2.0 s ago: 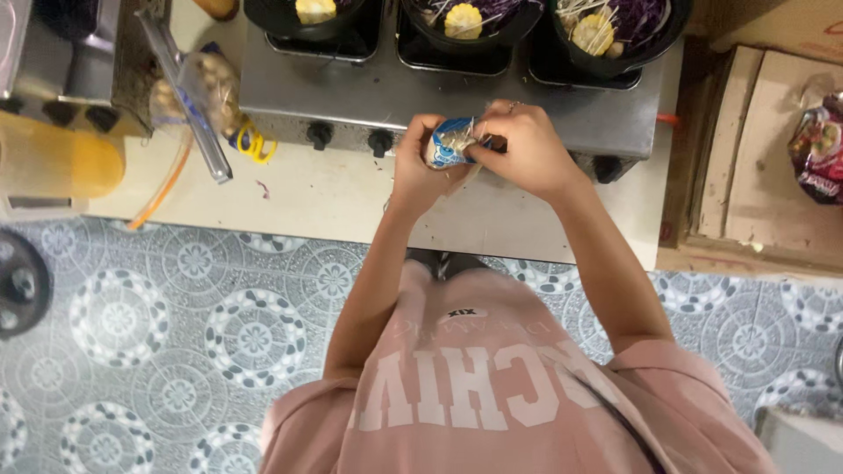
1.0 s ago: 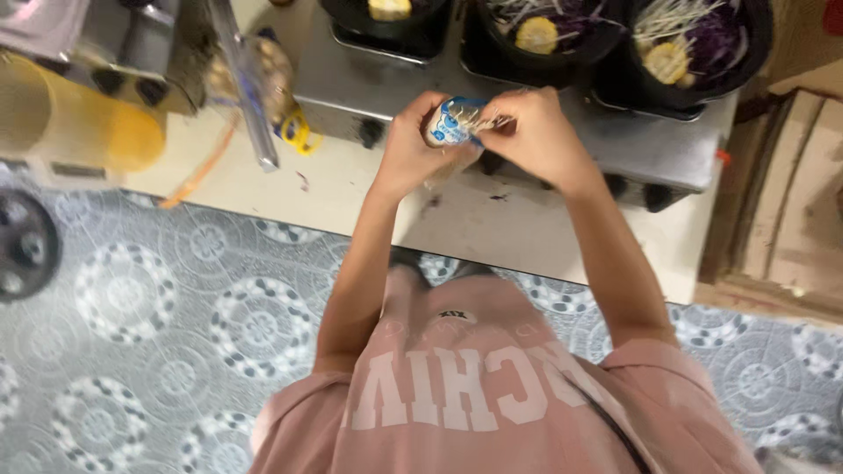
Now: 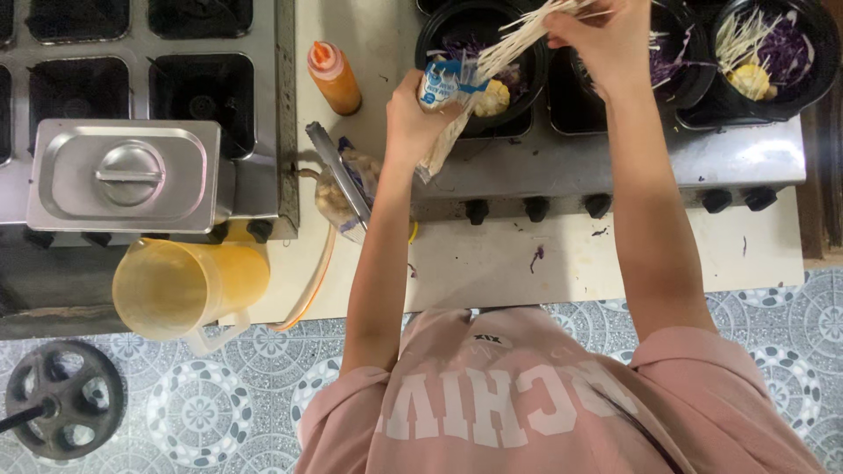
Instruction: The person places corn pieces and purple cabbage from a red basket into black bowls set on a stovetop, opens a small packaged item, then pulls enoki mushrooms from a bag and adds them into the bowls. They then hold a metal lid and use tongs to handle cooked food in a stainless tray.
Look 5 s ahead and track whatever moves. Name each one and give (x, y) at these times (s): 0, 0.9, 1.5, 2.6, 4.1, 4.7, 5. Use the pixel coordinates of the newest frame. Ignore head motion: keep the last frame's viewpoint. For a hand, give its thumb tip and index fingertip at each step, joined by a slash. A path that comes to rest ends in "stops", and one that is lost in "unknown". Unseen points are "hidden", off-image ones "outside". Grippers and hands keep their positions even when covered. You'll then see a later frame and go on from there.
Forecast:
blue and clear enoki mushroom bag: (445, 103) (430, 111) (439, 120) (461, 179) (474, 176) (507, 167) (544, 113)
bunch of white enoki mushrooms: (519, 39) (480, 50) (487, 50) stops
bunch of white enoki mushrooms: hidden hidden hidden hidden hidden (528, 145) (566, 105)
left hand: (457, 107)/(436, 84) (439, 109)/(419, 90) (451, 120)/(434, 99) (472, 181)/(455, 156) (494, 196)/(477, 153) (519, 181)/(507, 142) (564, 129)/(550, 89)
right hand: (550, 18)/(555, 7) (509, 62)/(498, 48) (471, 77)/(475, 72) (486, 159)/(489, 153) (498, 190)/(494, 165) (542, 160)/(542, 145) (577, 121)/(578, 98)

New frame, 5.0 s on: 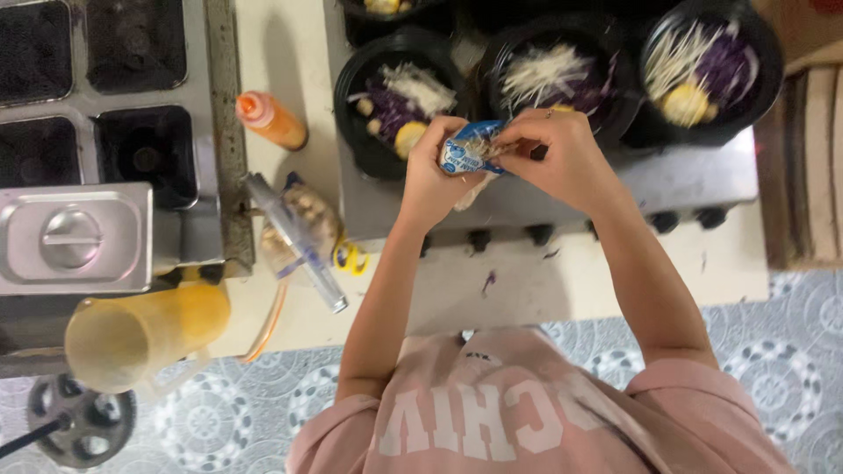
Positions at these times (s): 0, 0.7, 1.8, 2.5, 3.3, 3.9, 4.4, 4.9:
blue and clear enoki mushroom bag: (469, 155) (512, 13) outside (493, 11) (561, 66) (601, 82) (630, 65) (640, 41)
bunch of white enoki mushrooms: (487, 149) outside outside outside outside stops
bunch of white enoki mushrooms: hidden hidden hidden hidden hidden (647, 71) (675, 45) (687, 22)
left hand: (490, 170)/(472, 131) (529, 13)/outside outside (503, 9)/outside (586, 90)/(574, 40) (622, 94)/(608, 51) (656, 78)/(644, 47) (659, 38)/(648, 26)
right hand: (500, 164)/(498, 142) outside outside outside (596, 73)/(597, 42) (640, 78)/(642, 62) (669, 58)/(663, 44) (687, 20)/(684, 14)

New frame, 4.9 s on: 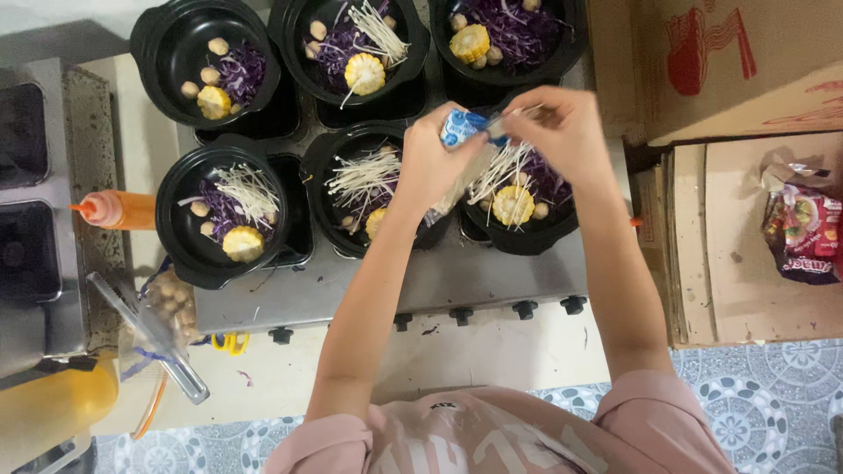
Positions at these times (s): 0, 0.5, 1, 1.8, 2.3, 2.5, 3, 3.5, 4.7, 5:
blue and clear enoki mushroom bag: (465, 140) (459, 110) (455, 123) (424, 181) (296, 259) (241, 271) (185, 262) (200, 196) stops
bunch of white enoki mushrooms: (507, 122) (544, 8) outside outside stops
bunch of white enoki mushrooms: hidden hidden hidden hidden hidden hidden (145, 254) (177, 158) (166, 32) (172, 59)
left hand: (483, 137)/(472, 124) (468, 94)/(453, 84) (463, 109)/(452, 104) (447, 195)/(423, 153) (335, 280)/(299, 231) (281, 286)/(238, 244) (195, 254)/(185, 239) (201, 180)/(193, 171) stops
right hand: (509, 119)/(507, 112) outside (540, 8)/outside (485, 61)/(494, 58) (318, 277)/(306, 258) (259, 285)/(249, 272) (186, 245)/(177, 231) (211, 133)/(207, 126) (191, 53)/(176, 30) (217, 20)/(215, 18)

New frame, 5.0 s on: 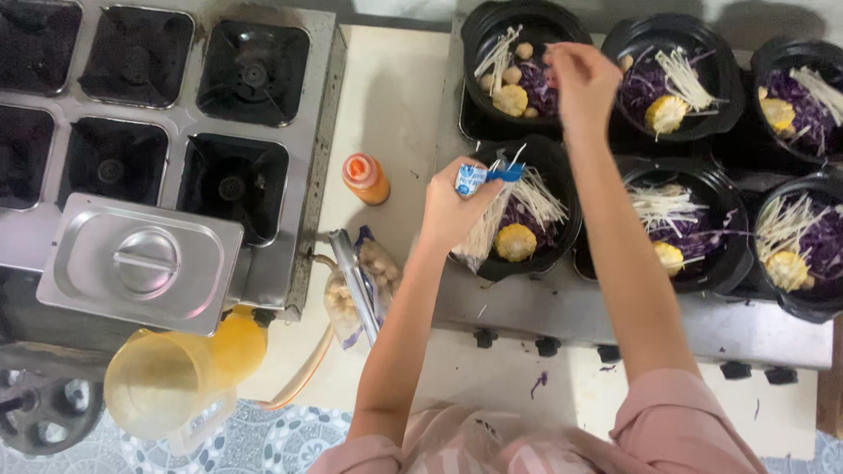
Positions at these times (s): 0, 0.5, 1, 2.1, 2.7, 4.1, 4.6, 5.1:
blue and clear enoki mushroom bag: (482, 200) (501, 238) (539, 273) (525, 248) (499, 233) (660, 346) (798, 395) outside
bunch of white enoki mushrooms: hidden hidden (549, 230) (535, 200) (542, 23) hidden hidden hidden
left hand: (499, 183)/(485, 177) (535, 245)/(511, 199) (548, 255)/(540, 216) (522, 209)/(515, 205) (496, 196)/(493, 197) (626, 297)/(611, 273) (741, 393)/(711, 319) (711, 447)/(705, 393)
right hand: (555, 48)/(549, 45) (524, 236)/(526, 225) (555, 238)/(548, 227) (558, 199)/(558, 191) (575, 15)/(576, 12) (619, 320)/(624, 280) (750, 361)/(754, 343) (717, 421)/(720, 408)

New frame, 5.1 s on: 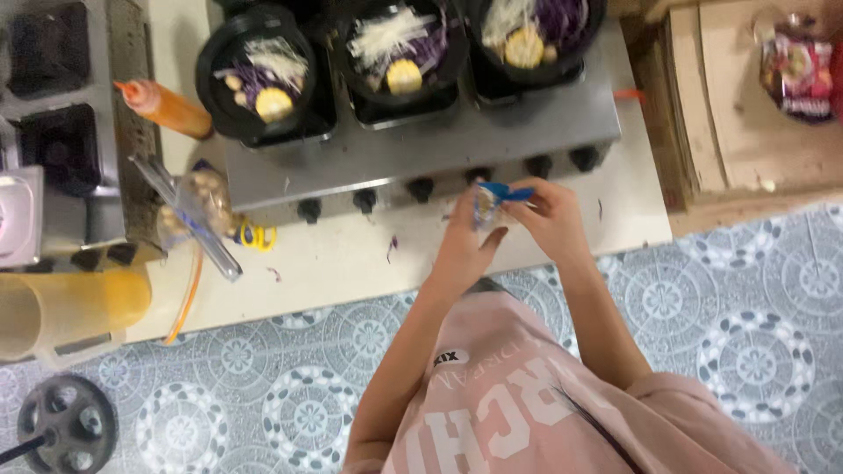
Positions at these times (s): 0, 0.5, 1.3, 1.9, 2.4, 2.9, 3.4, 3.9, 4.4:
blue and clear enoki mushroom bag: (491, 204) (631, 284) outside outside outside outside hidden hidden hidden
left hand: (505, 229)/(478, 180) (560, 291)/(544, 265) (760, 248)/(744, 233) outside/(833, 226) outside/(837, 248) (736, 209)/(716, 229) (431, 306)/(453, 255) (312, 357)/(313, 357) (233, 304)/(252, 285)
right hand: (509, 206)/(509, 194) (636, 256)/(640, 248) (826, 105)/(830, 98) outside outside (833, 193)/outside (505, 290)/(479, 272) (347, 308)/(331, 292) (220, 229)/(225, 226)

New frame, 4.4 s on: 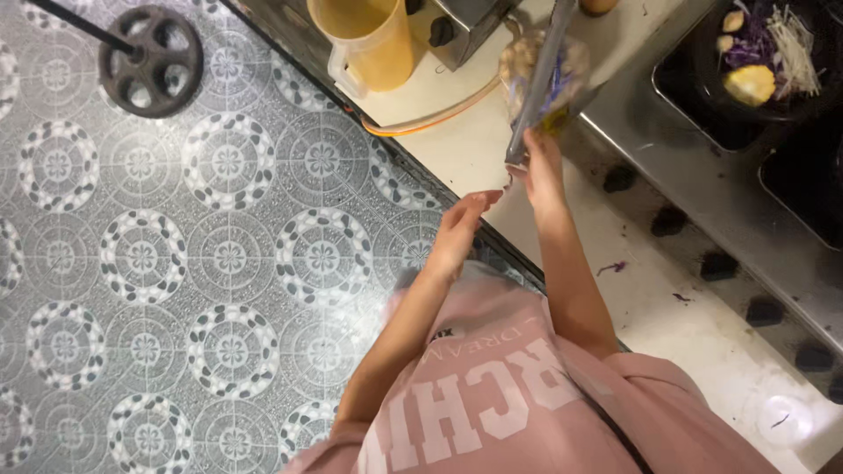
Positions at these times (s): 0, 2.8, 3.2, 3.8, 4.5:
metal tongs: (541, 76) outside (629, 102) (811, 147) (759, 48)
rectangular stainless steel lid: hidden hidden outside (580, 86) (540, 67)
piece of orange-red kimchi: hidden outside hidden hidden (773, 53)
right hand: (525, 125)/(521, 123) (500, 35)/(509, 14) (622, 170)/(631, 156) (791, 219)/(817, 204) (748, 109)/(770, 77)

